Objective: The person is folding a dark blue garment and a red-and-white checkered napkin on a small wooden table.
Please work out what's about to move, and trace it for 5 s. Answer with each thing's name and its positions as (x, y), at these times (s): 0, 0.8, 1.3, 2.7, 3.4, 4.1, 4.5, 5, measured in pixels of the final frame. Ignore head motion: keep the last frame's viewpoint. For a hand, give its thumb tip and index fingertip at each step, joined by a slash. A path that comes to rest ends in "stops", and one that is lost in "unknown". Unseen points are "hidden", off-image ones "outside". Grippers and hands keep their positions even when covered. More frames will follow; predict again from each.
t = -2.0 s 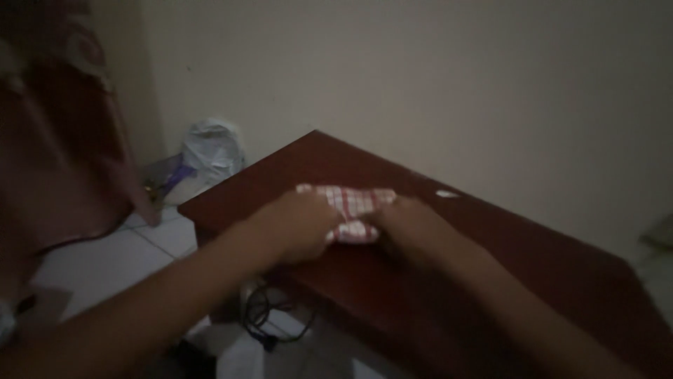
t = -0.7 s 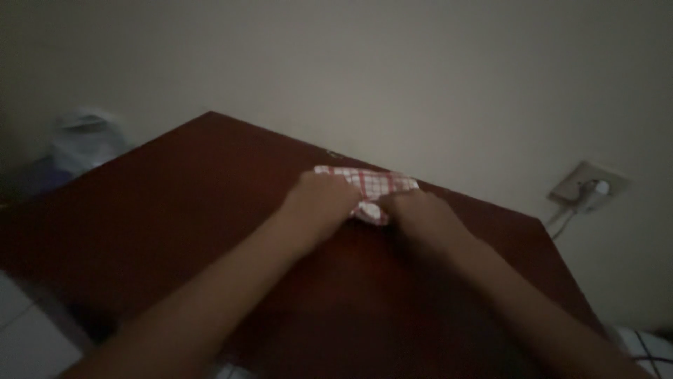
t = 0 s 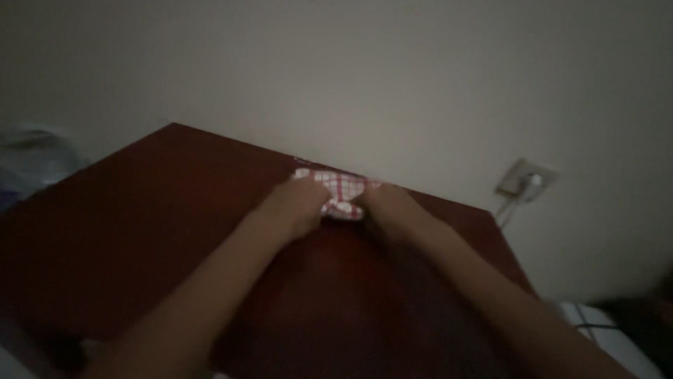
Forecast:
red-and-white checkered napkin: (340, 194) (418, 326) (436, 235) outside (535, 297) (490, 227) (515, 278) outside
left hand: (315, 210)/(318, 208) (387, 367)/(370, 360) (412, 252)/(411, 252) outside (523, 321)/(515, 322) (471, 239)/(473, 238) (494, 298)/(498, 296) outside
right hand: (370, 215)/(356, 208) outside/(423, 350) (468, 272)/(450, 260) outside (589, 356)/(551, 319) (514, 255)/(496, 239) (557, 323)/(532, 307) outside

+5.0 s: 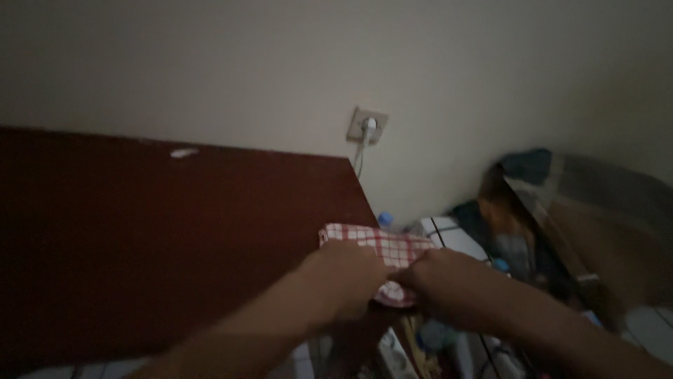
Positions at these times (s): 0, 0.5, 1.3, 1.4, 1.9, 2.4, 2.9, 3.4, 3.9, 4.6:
red-and-white checkered napkin: (385, 259) (381, 283) (321, 197) (312, 191) (278, 175) (266, 197) (254, 244) (252, 244) (217, 175) (195, 165)
left hand: (362, 296)/(370, 286) (358, 344)/(351, 325) (307, 223)/(304, 224) (302, 212)/(299, 214) (259, 191)/(260, 193) (239, 219)/(249, 215) (219, 279)/(229, 274) (210, 287)/(220, 271) (191, 202)/(205, 193) (173, 186)/(182, 185)
right hand: (412, 313)/(390, 293) (415, 337)/(396, 311) (352, 222)/(328, 207) (340, 216)/(320, 199) (293, 189)/(282, 183) (293, 216)/(272, 210) (280, 282)/(257, 270) (267, 290)/(255, 260) (241, 195)/(220, 181) (217, 185)/(200, 177)

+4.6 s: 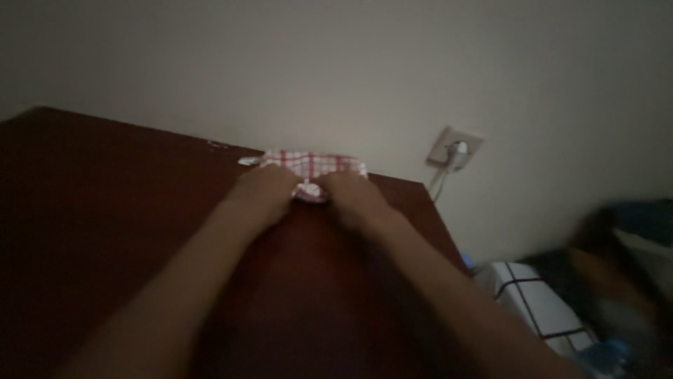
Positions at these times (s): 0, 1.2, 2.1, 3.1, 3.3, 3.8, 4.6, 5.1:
red-and-white checkered napkin: (311, 172) (311, 236) (311, 243) (304, 240) (311, 245) (303, 251) (288, 241) (256, 190)
left hand: (289, 190)/(294, 190) (275, 257)/(268, 264) (290, 262)/(291, 247) (277, 269)/(289, 251) (285, 281)/(290, 265) (263, 291)/(281, 271) (241, 246)/(257, 236) (184, 211)/(152, 188)
right hand: (332, 195)/(314, 184) (345, 260)/(334, 254) (345, 264)/(335, 253) (344, 264)/(332, 254) (342, 283)/(331, 263) (321, 297)/(304, 268) (306, 280)/(268, 235) (293, 216)/(244, 179)

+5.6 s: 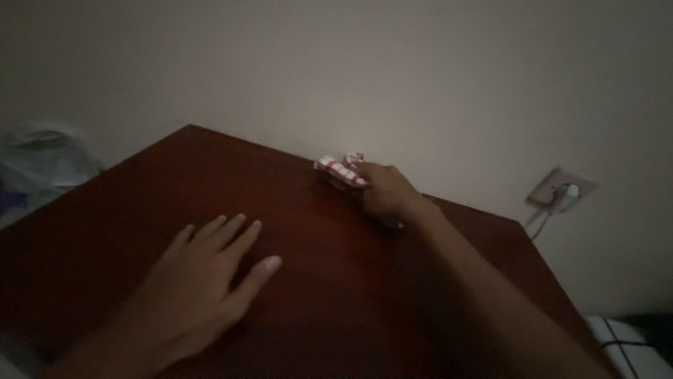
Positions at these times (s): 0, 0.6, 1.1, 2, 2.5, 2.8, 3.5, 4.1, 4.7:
red-and-white checkered napkin: (345, 174) (343, 245) (355, 180) (396, 235) (360, 175) (284, 196) (358, 197) (262, 175) (325, 257)
left hand: (269, 266)/(246, 225) (256, 273)/(240, 229) (260, 275)/(246, 234) (259, 273)/(245, 235) (265, 267)/(254, 231) (254, 267)/(247, 229) (249, 257)/(237, 230) (245, 257)/(232, 241) (233, 258)/(216, 220)
right hand: (364, 190)/(349, 167) (389, 272)/(340, 239) (374, 192)/(363, 175) (424, 256)/(386, 223) (372, 198)/(373, 193) (303, 215)/(294, 203) (380, 215)/(362, 204) (283, 202)/(272, 183) (361, 297)/(318, 242)

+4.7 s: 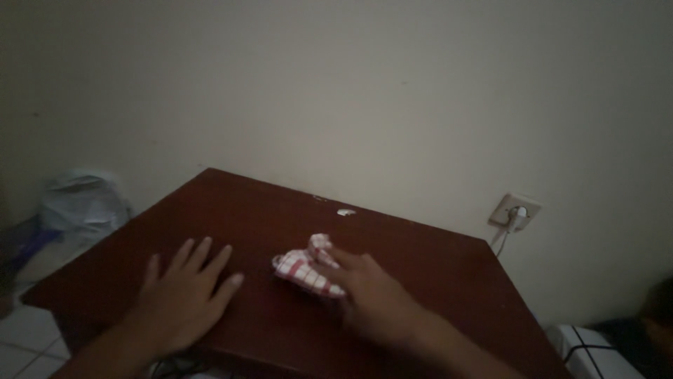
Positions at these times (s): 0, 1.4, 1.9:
red-and-white checkered napkin: (313, 270) (305, 237) (228, 267)
left hand: (237, 276)/(221, 247) (225, 281)/(201, 246) (154, 290)/(136, 251)
right hand: (344, 300)/(307, 258) (331, 258)/(303, 233) (266, 274)/(221, 257)

